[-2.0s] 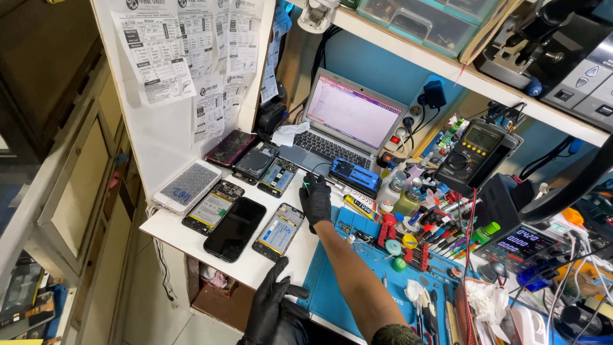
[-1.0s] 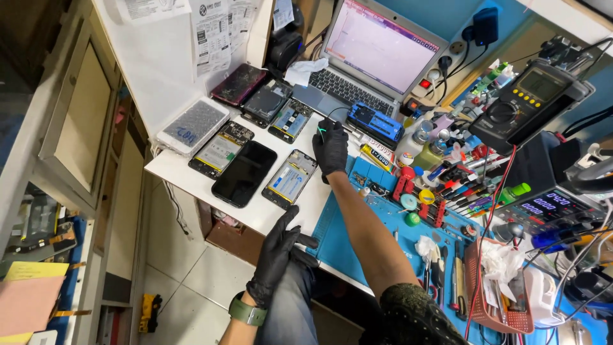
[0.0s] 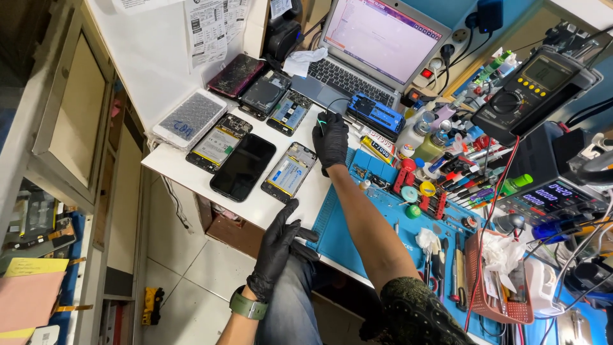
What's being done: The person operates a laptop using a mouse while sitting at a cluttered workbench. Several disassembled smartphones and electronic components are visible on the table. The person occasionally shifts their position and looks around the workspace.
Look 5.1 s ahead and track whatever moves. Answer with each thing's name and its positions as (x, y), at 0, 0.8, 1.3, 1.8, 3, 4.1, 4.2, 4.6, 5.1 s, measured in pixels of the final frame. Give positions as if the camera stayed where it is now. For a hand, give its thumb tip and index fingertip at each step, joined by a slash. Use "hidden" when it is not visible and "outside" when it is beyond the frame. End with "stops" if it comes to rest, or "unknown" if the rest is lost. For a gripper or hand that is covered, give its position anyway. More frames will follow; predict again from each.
left hand: (294, 222)/(298, 202) (297, 224)/(298, 201) (297, 223)/(299, 200) (299, 224)/(297, 201) (305, 226)/(302, 199) (309, 233)/(299, 202) stops

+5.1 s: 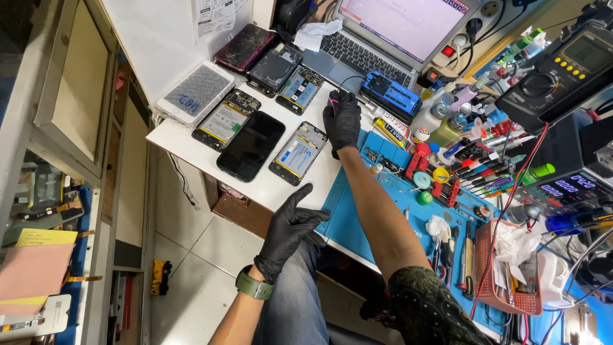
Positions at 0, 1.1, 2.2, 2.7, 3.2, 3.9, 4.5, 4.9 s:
left hand: (316, 217)/(311, 188) (319, 217)/(301, 182) (320, 218)/(306, 183) (317, 216)/(314, 191) (302, 201)/(302, 217) (255, 187)/(250, 167) (258, 187)/(248, 168) (264, 187)/(248, 162)

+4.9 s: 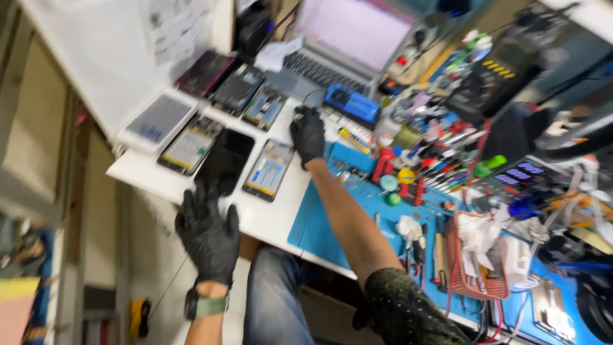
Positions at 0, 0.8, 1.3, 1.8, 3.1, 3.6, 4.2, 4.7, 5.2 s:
black wired computer mouse: (303, 115) (304, 117) (303, 118) (319, 127) (302, 120) stops
left hand: (234, 208)/(215, 185) (227, 209)/(204, 183) (228, 208)/(197, 185) (231, 210)/(193, 189) (245, 214)/(189, 194) (240, 221)/(189, 196) stops
right hand: (294, 121)/(296, 109) (295, 124)/(296, 112) (299, 112)/(305, 102) (300, 140)/(291, 142) (291, 126)/(294, 111) (292, 127)/(292, 112) (293, 128)/(293, 113) (294, 129)/(292, 115) (287, 126)/(293, 110)

